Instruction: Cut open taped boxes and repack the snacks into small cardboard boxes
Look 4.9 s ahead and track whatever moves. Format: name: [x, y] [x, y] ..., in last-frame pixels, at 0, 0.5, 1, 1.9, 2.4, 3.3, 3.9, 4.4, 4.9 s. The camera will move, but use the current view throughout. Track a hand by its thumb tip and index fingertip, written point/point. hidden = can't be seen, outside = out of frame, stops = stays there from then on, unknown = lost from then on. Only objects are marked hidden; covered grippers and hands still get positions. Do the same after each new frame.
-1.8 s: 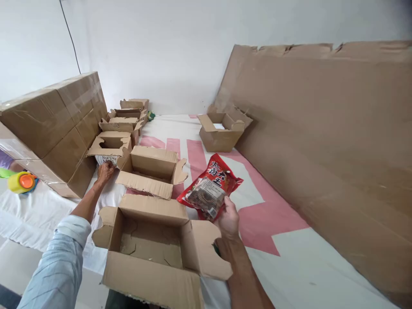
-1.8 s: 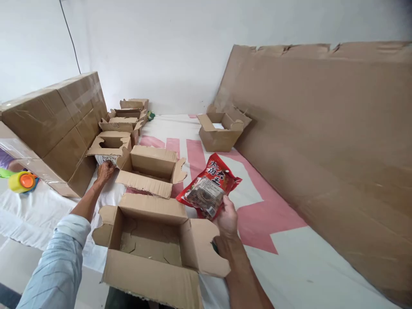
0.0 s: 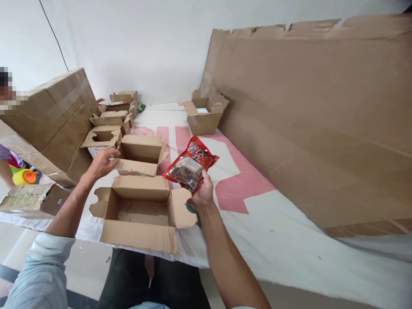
red snack bag: [191, 165] [192, 166] [197, 167] [190, 167] [117, 157] [89, 191] [92, 189] [97, 181] [98, 181]
small open cardboard box: [140, 154] [141, 155] [112, 122] [98, 163] [95, 159] stops
left hand: [115, 159]/[119, 157] [130, 173]/[136, 166] [94, 144]/[82, 134] [97, 176]/[99, 164] [103, 167]/[83, 131] [80, 187]/[86, 184] [93, 190]/[96, 185] [91, 178]/[89, 172] [102, 189]/[98, 172]
right hand: [201, 168]/[194, 164] [203, 169]/[195, 163] [207, 169]/[200, 163] [197, 171]/[192, 166] [133, 168]/[131, 157] [171, 188]/[174, 178] [183, 193]/[179, 187] unknown

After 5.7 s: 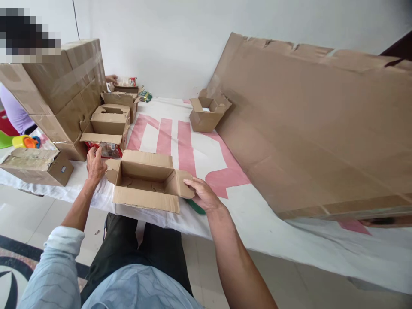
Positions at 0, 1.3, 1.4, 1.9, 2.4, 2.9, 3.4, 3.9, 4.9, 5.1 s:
wide open cardboard box: [147, 181] [127, 185] [127, 182] [135, 174] [144, 182] [149, 177] [159, 170] [155, 150] [154, 145] [154, 145]
left hand: [104, 163]/[102, 148] [100, 187]/[105, 185] [100, 184]/[106, 181] [113, 183]/[112, 183] [125, 198]/[120, 190] [130, 194]/[124, 182] [135, 190]/[126, 176] [130, 198]/[130, 191] [121, 198]/[126, 196] [112, 187]/[112, 183]
right hand: [182, 179]/[182, 182] [186, 191]/[165, 188] [176, 188]/[160, 184] [160, 197]/[162, 174] [172, 192]/[171, 193] [176, 179]/[175, 177] unknown

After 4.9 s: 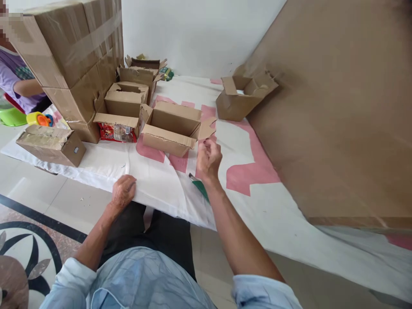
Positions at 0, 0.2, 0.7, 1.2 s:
left hand: [132, 181]/[136, 180] [122, 170]/[122, 166] [121, 166]/[123, 168] [138, 173]/[132, 180]
right hand: [198, 143]/[197, 143] [174, 171]/[171, 168] [161, 178]/[157, 178] [134, 177]/[136, 177]

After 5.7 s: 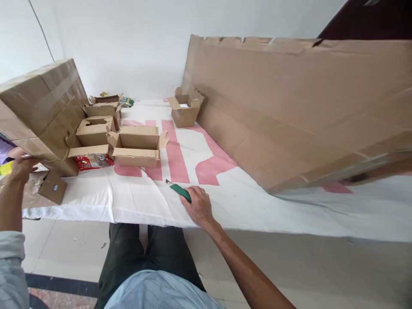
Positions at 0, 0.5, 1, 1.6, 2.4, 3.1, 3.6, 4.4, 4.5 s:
taped cardboard box with yellow snack pack: [42, 188] [42, 188] [42, 188] [42, 188] [42, 188] [35, 189] [82, 192] [106, 196] [104, 196]
green utility knife: [180, 191] [179, 189] [180, 190] [187, 187] [203, 187] [200, 183] stops
left hand: [42, 156]/[39, 159] [34, 155]/[33, 157] [37, 161]/[35, 166] [104, 204]/[110, 206] [70, 209]/[63, 205] [16, 185]/[1, 194] [60, 194]/[56, 197] [94, 199]/[94, 193] [95, 200]/[95, 193]
right hand: [182, 195]/[182, 191] [182, 194]/[182, 190] [183, 195]/[183, 192] [190, 193]/[190, 189] [203, 191]/[207, 186] stops

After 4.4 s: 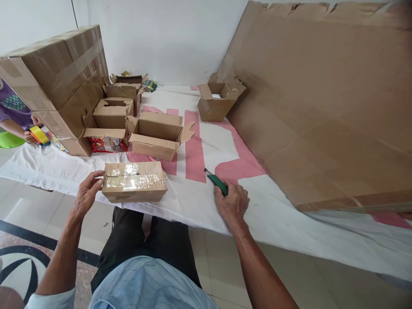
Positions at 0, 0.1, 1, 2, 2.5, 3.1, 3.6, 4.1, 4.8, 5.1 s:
taped cardboard box with yellow snack pack: [135, 181] [133, 182] [149, 183] [171, 176] [165, 174] [175, 180] [152, 182] [151, 184] [177, 178] [173, 177]
green utility knife: [217, 182] [217, 182] [226, 181] [226, 181] [226, 181] [226, 181] [226, 181] [226, 181] [217, 175] [219, 175]
left hand: [105, 180]/[105, 174] [106, 182]/[105, 175] [116, 180]/[114, 175] [116, 169]/[113, 166] unknown
right hand: [217, 187]/[220, 183] [217, 187]/[220, 183] [171, 177]/[171, 176] [167, 170]/[172, 171] [163, 171]/[171, 170] [167, 173]/[172, 173] [168, 179]/[172, 173] [164, 181]/[170, 175] [216, 183]/[217, 178] [221, 181]/[220, 181]

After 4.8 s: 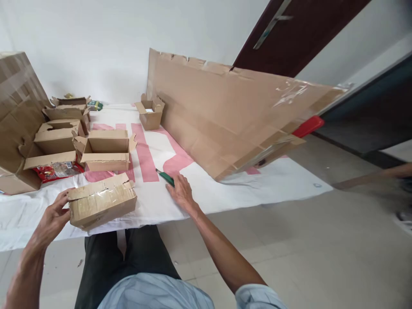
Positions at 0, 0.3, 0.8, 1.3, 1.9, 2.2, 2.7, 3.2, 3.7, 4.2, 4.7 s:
taped cardboard box with yellow snack pack: [102, 202] [101, 201] [106, 205] [106, 206] [106, 205] [106, 205] [110, 204] [108, 203] [106, 202] [105, 205] [108, 208]
green utility knife: [167, 178] [167, 177] [113, 194] [90, 196] [85, 195] [99, 191] [167, 171] [160, 195] [166, 206] stops
left hand: [82, 209]/[81, 200] [79, 207]/[78, 199] [82, 217]/[84, 203] [82, 218]/[85, 203] [80, 217]/[85, 201] [78, 217]/[83, 201] [81, 220]/[87, 201] [83, 217]/[81, 193] [88, 232]/[78, 189] [89, 228]/[79, 190] [89, 224]/[83, 194]
right hand: [168, 184]/[169, 180] [171, 181]/[170, 182] [119, 194]/[121, 196] [100, 194]/[101, 196] [95, 190]/[102, 194] [106, 186]/[115, 190] [169, 171]/[164, 172] [159, 195]/[158, 188] [119, 211]/[116, 178] stops

